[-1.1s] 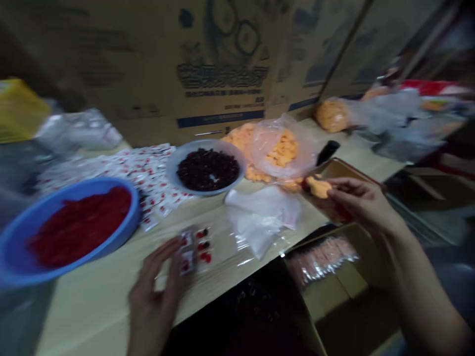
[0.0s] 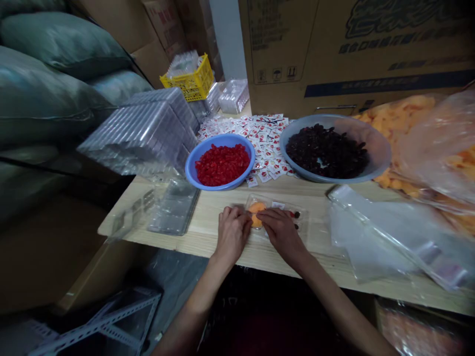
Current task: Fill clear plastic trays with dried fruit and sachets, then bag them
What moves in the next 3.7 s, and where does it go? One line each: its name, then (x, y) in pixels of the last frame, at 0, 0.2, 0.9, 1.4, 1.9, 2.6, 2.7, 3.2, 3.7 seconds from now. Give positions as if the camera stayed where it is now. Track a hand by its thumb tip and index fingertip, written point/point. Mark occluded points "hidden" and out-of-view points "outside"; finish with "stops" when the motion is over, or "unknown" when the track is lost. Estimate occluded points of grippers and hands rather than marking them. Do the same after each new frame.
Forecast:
clear plastic tray lid: (174, 206) (174, 206) (174, 206) (174, 206) (172, 207) (173, 208) (173, 209) (230, 224) (276, 231)
left hand: (251, 221)/(253, 222) (250, 220)/(253, 221) (166, 208)/(166, 210) (143, 216)/(143, 217) (188, 208)/(187, 213) (179, 210)/(181, 214) (169, 213)/(173, 215) (191, 254)/(199, 257) (241, 227)/(238, 211)
right hand: (263, 222)/(252, 221) (260, 220)/(251, 222) (265, 242)/(260, 241) (269, 242)/(265, 242) (282, 249)/(274, 249) (285, 269)/(277, 265) (283, 271)/(275, 266) (241, 246)/(231, 232) (307, 242)/(314, 223)

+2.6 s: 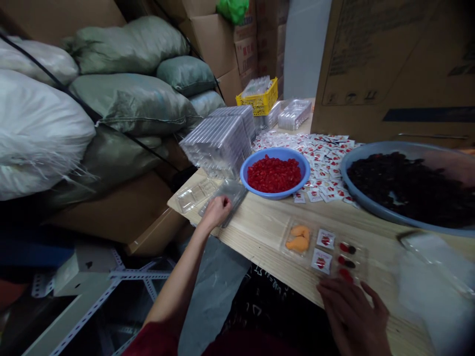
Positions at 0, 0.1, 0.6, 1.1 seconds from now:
clear plastic tray lid: (226, 200) (228, 201) (284, 226) (327, 251)
left hand: (229, 203)/(230, 207) (224, 203)/(225, 205) (248, 238)/(253, 244) (289, 234)/(285, 220)
right hand: (329, 298)/(318, 289) (325, 299)/(317, 289) (287, 251)/(276, 236) (366, 278)/(376, 262)

